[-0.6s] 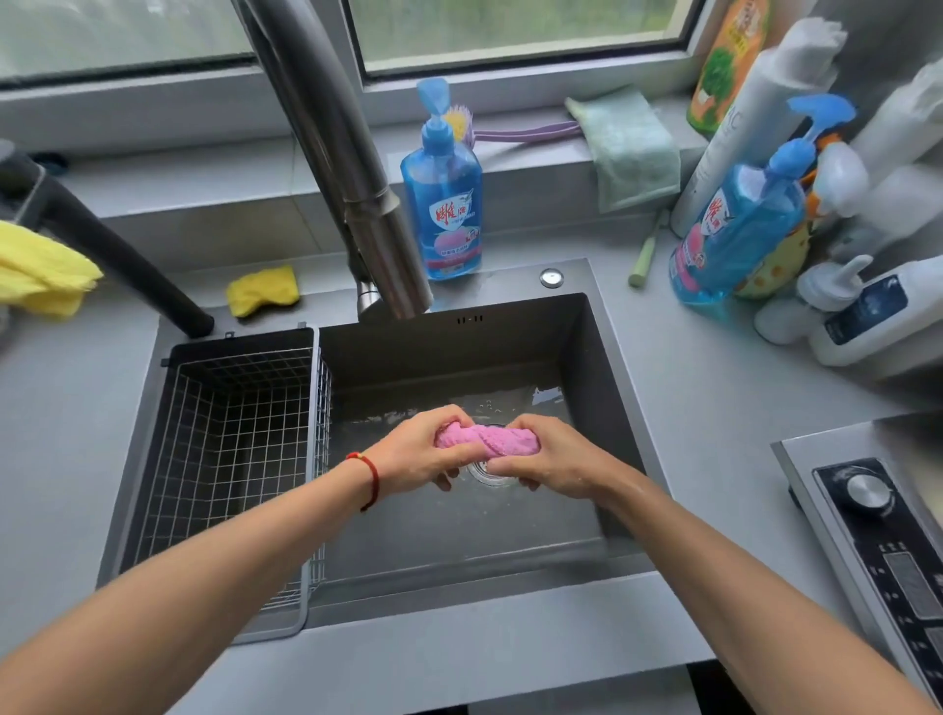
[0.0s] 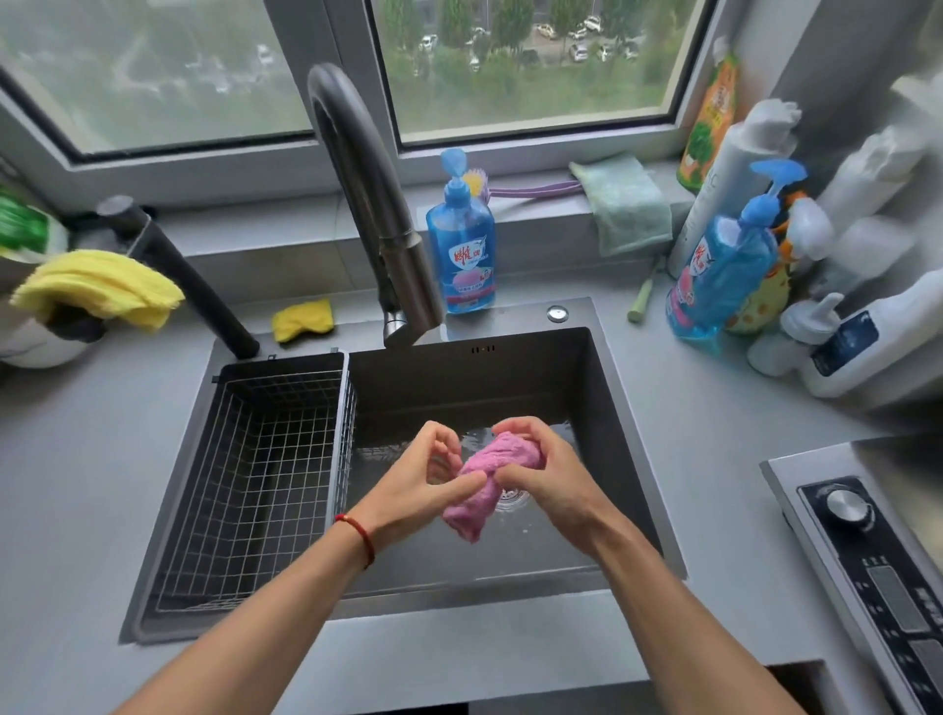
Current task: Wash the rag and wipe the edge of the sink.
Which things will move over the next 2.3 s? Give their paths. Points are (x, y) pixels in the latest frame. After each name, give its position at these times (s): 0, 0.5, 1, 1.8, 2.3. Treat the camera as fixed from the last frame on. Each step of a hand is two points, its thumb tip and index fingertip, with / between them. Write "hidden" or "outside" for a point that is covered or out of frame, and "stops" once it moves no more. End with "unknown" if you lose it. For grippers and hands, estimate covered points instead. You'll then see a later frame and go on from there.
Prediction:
pink rag: (488, 479) (439, 502) (424, 471) (492, 518) (645, 443)
left hand: (486, 481)/(466, 458) (433, 483)/(415, 477) (401, 453)/(376, 435) (446, 439)/(456, 464) (591, 397)/(593, 420)
right hand: (491, 477)/(492, 436) (464, 469)/(460, 454) (480, 446)/(465, 425) (551, 477)/(551, 479) (702, 386)/(697, 395)

